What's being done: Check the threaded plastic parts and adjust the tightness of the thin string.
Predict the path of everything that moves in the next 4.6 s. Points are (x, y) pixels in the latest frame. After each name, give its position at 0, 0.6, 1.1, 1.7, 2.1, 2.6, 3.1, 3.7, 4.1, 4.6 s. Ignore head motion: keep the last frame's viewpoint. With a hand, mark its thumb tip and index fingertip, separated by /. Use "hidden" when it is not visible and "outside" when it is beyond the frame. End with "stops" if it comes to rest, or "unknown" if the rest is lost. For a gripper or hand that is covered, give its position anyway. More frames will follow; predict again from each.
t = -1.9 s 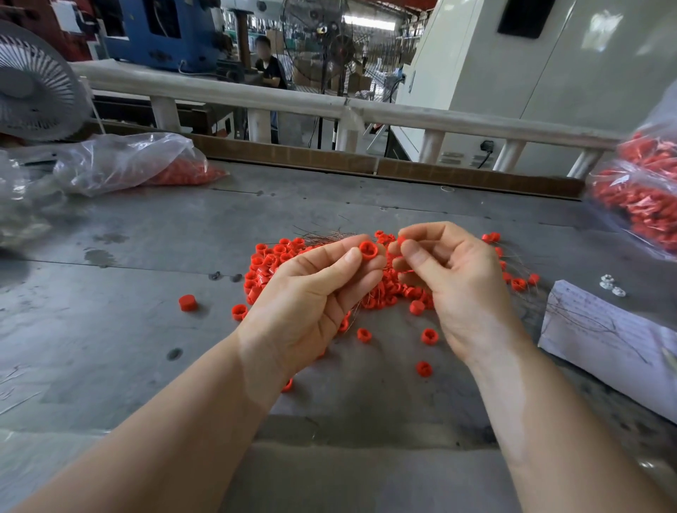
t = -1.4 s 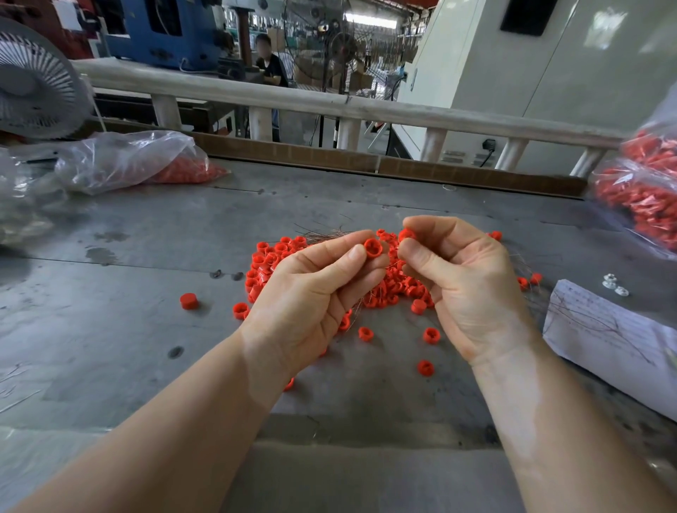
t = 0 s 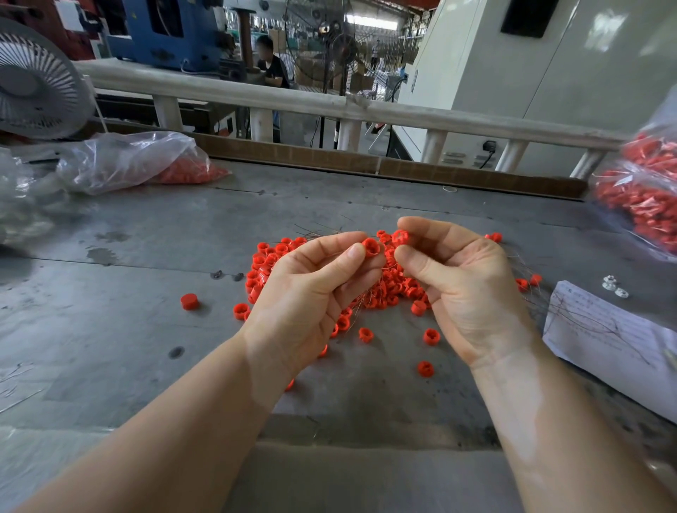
small red plastic insert: (401, 238) (404, 231) (398, 232) (387, 241) (388, 242) (389, 235) (387, 237) (379, 251) stops
right hand: (398, 255)/(398, 227) (407, 243)/(399, 214) (393, 241)/(402, 219) (393, 251)/(389, 229) (389, 250)/(390, 230) (393, 244)/(387, 244) (389, 240)/(393, 242) (394, 248)/(394, 258) stops

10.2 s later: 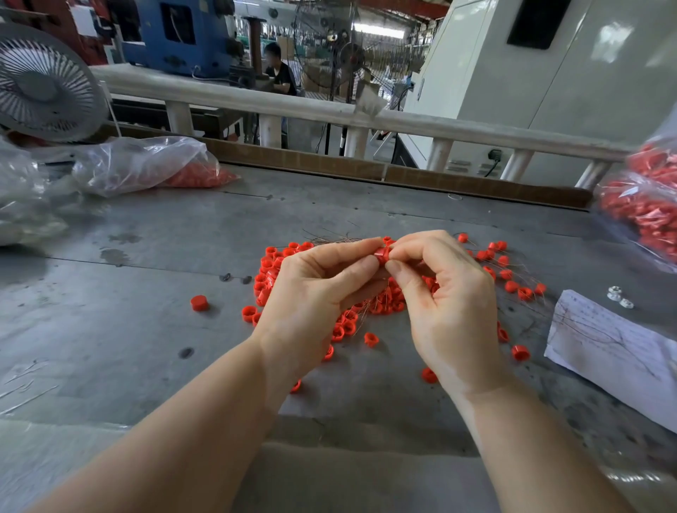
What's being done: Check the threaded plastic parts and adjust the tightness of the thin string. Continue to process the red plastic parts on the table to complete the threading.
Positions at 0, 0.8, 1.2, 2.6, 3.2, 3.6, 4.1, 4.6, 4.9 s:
left hand: (379, 264)/(393, 244) (379, 264)/(388, 247) (380, 264)/(389, 247) (384, 264)/(390, 247) (385, 264)/(392, 246) (379, 261)/(384, 246) (382, 262)/(392, 237) (380, 267)/(389, 246) (394, 262)/(395, 237)
right hand: (392, 257)/(389, 262) (394, 259)/(392, 264) (395, 259)/(392, 263) (393, 255)/(391, 259) (394, 255)/(389, 257) (394, 253)/(387, 256) (390, 254)/(393, 249) stops

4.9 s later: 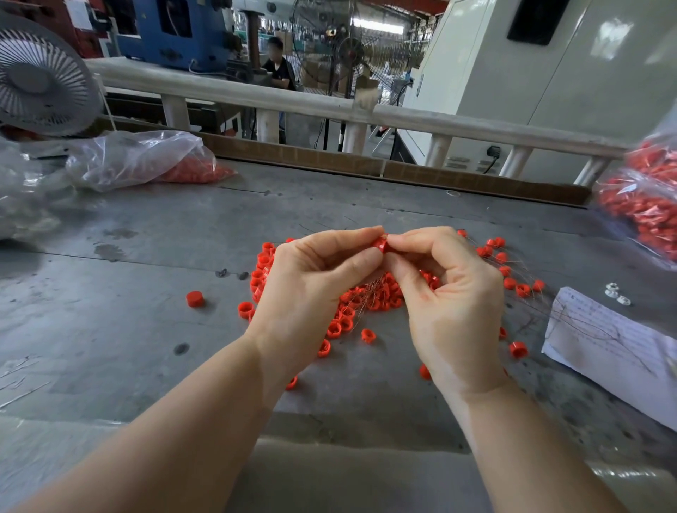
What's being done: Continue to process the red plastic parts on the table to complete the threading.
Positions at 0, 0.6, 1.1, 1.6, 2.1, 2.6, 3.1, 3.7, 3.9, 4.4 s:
red plastic cap: (381, 244) (379, 245) (384, 251) (386, 255) (386, 255) (386, 255) (370, 249) stops
left hand: (390, 257)/(392, 232) (390, 264)/(390, 233) (379, 258)/(395, 235) (378, 260)/(396, 243) (390, 268)/(396, 243) (386, 265)/(397, 241) (369, 254)/(381, 240) (370, 260)/(382, 247) (367, 252)/(385, 243) (366, 252)/(380, 249)
right hand: (388, 250)/(386, 241) (383, 249)/(386, 239) (384, 245)/(391, 244) (382, 250)/(395, 253) (381, 254)/(392, 255) (381, 254)/(392, 255) (391, 238)/(385, 232) (378, 251)/(368, 239) (384, 248)/(368, 238) (372, 251)/(362, 245)

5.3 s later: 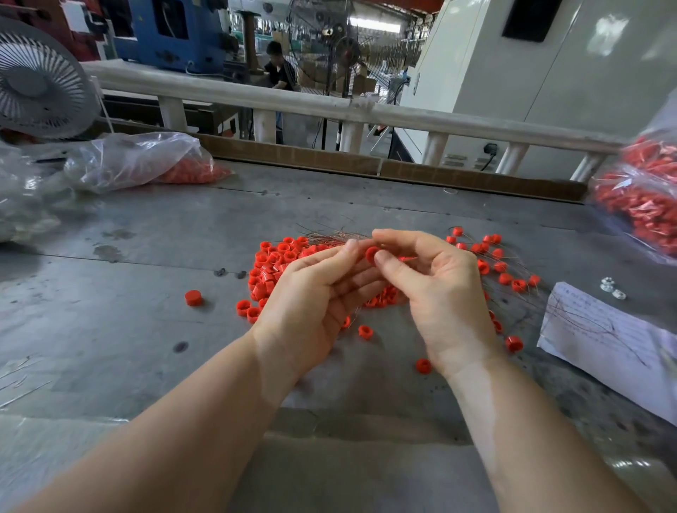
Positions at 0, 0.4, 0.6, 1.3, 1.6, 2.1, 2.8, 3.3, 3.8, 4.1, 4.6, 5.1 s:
red plastic cap: (373, 255) (389, 304) (367, 402) (361, 330) (358, 302) (354, 259) (368, 256) (370, 250) (368, 244) stops
thin wire string: hidden (380, 251) (377, 260) (406, 256) (376, 253) (382, 249) (378, 252) (378, 249) (380, 247) (377, 243) (378, 240) hidden
left hand: (361, 245)/(389, 245) (374, 261)/(384, 247) (376, 265)/(383, 256) (403, 395)/(405, 372) (376, 280)/(369, 263) (359, 263)/(359, 245) (377, 268)/(375, 245) (380, 258)/(376, 245) (376, 261)/(367, 223) (371, 262)/(370, 237) (365, 262)/(365, 239) (365, 261)/(365, 241)
right hand: (372, 252)/(368, 232) (382, 247)/(376, 246) (377, 255)/(372, 252) (408, 245)/(405, 243) (389, 255)/(377, 249) (397, 243)/(401, 241) (378, 251)/(371, 248) (377, 248)/(371, 242) (374, 250)/(373, 242) (377, 242)/(377, 234) (380, 239)/(377, 231) (359, 251)/(367, 240)

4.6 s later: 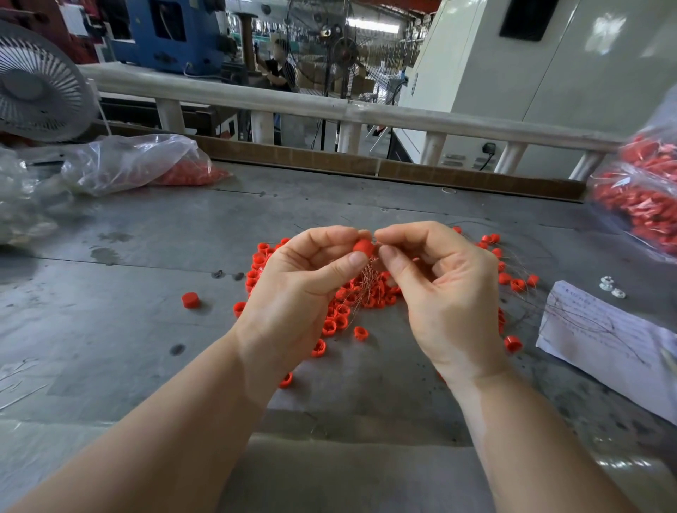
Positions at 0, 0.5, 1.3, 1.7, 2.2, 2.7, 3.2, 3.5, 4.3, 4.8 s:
red plastic cap: (364, 249) (363, 249) (367, 254) (362, 255) (361, 258) (330, 250) (430, 259) (473, 251) hidden hidden
thin wire string: (376, 243) hidden hidden (365, 265) (366, 271) (360, 262) (459, 251) (499, 258) hidden hidden
left hand: (363, 265)/(362, 242) (363, 264)/(362, 244) (367, 265)/(367, 244) (358, 260)/(360, 242) (357, 261)/(361, 243) (337, 252)/(335, 236) (347, 252)/(351, 249) (352, 258)/(357, 256) (344, 279)/(352, 274) (353, 292)/(349, 274)
right hand: (378, 241)/(375, 234) (356, 254)/(364, 243) (369, 251)/(365, 247) (362, 259)/(357, 248) (367, 266)/(359, 256) (379, 266)/(376, 271) (485, 243)/(477, 249) (524, 265)/(510, 264) (401, 281)/(387, 277) (387, 291)/(374, 279)

